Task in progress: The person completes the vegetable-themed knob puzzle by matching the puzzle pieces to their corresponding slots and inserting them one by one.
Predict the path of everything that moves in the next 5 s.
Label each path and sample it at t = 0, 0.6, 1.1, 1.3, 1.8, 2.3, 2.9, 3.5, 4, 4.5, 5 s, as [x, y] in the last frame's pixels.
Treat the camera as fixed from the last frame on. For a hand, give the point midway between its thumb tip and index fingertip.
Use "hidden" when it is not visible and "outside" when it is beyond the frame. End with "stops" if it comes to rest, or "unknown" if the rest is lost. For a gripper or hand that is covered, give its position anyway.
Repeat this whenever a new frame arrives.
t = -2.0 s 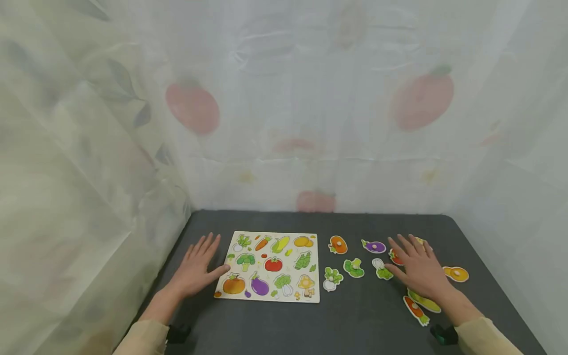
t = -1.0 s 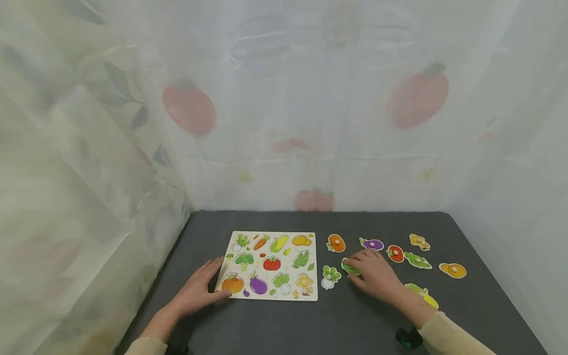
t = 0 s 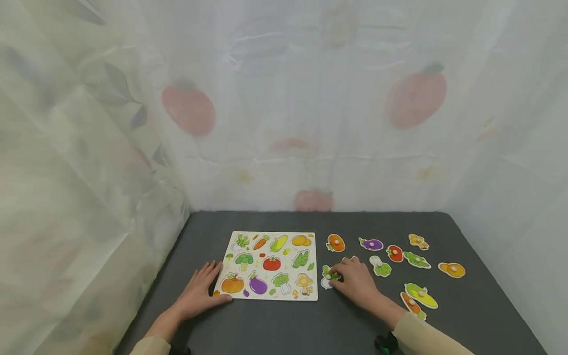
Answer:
white radish puzzle piece: [329, 277] [328, 277] [329, 277] [329, 277] [328, 277] [327, 266] [272, 243] [240, 244] stops
right hand: [325, 281] [323, 280] [323, 279] [323, 279] [323, 279] [321, 269] [264, 246] [237, 245] [236, 243] stops

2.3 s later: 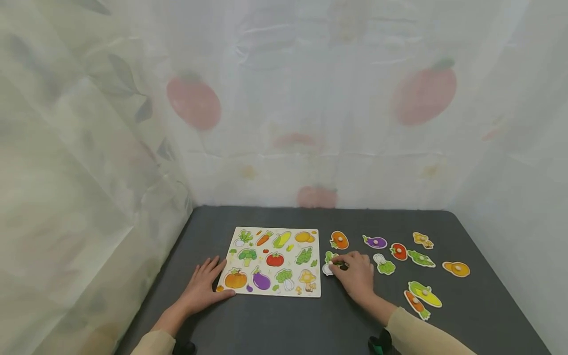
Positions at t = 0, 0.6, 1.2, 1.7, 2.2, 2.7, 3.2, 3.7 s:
white radish puzzle piece: [330, 263] [276, 239] [243, 239] stops
right hand: [324, 266] [268, 242] [241, 241] [239, 239] [237, 239] [235, 239] [236, 239] [237, 234]

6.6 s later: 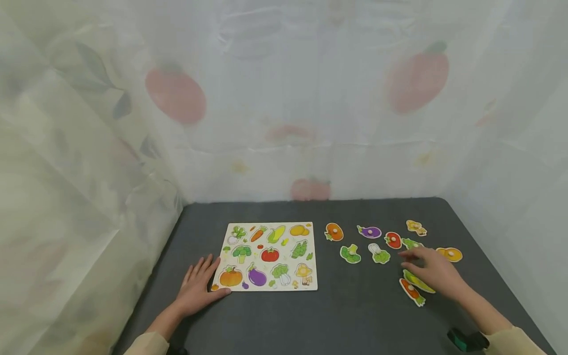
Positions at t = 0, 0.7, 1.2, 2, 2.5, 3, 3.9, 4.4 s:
orange carrot puzzle piece: [412, 292] [411, 290] [410, 291] [394, 288] [390, 286] [389, 287] [379, 272] [325, 246]
right hand: [395, 264] [405, 294] [405, 294] [385, 290] [385, 291] [385, 290] [374, 277] [321, 251]

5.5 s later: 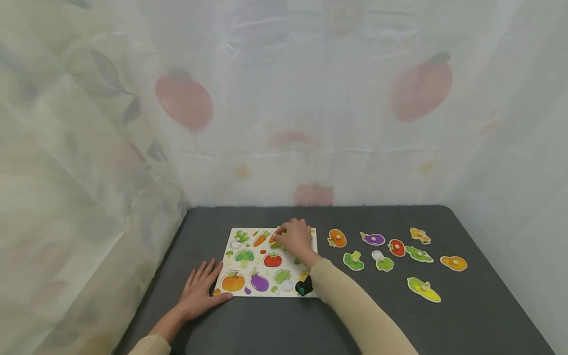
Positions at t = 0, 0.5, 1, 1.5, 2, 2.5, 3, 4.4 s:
orange carrot puzzle piece: [276, 237] [262, 239] stops
right hand: [268, 238] [258, 239] [253, 242] [253, 241] [254, 241] [253, 241] [253, 242] [297, 230]

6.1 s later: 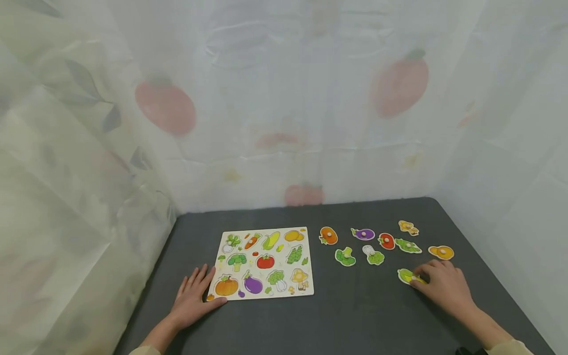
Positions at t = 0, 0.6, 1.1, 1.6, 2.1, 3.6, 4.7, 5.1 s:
yellow corn puzzle piece: [413, 279] [413, 279] [413, 279] [408, 276] [404, 277] [402, 278] [338, 243] [316, 238]
right hand: [408, 284] [409, 284] [410, 284] [403, 279] [400, 281] [400, 279] [334, 246] [311, 240]

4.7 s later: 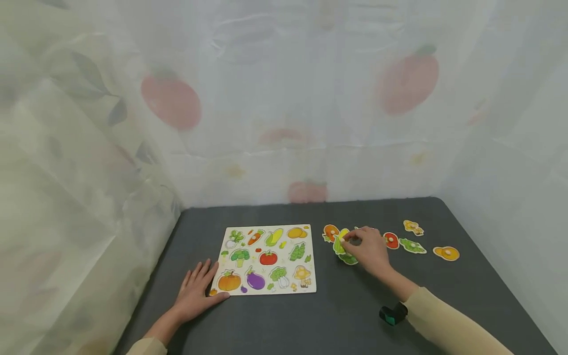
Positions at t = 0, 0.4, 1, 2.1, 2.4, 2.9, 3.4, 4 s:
yellow corn puzzle piece: [342, 242] [319, 236] [296, 231] [274, 237] stops
right hand: [338, 244] [314, 238] [291, 231] [269, 238] stops

